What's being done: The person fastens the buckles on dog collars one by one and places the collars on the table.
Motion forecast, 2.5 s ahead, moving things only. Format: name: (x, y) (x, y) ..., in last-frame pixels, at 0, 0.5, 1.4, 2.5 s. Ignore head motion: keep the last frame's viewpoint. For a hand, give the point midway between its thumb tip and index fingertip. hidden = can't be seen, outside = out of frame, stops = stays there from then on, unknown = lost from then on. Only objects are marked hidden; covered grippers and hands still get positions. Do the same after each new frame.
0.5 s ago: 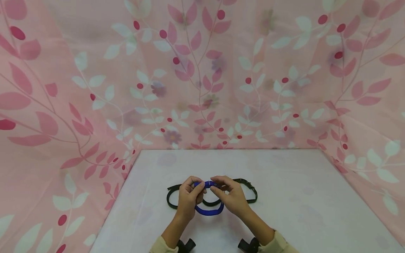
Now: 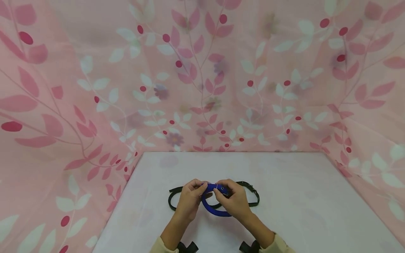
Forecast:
blue dog collar: (217, 200) (222, 198) (234, 196) (270, 188)
left hand: (205, 185) (204, 188) (226, 189) (261, 188)
right hand: (214, 190) (221, 186) (236, 196) (274, 191)

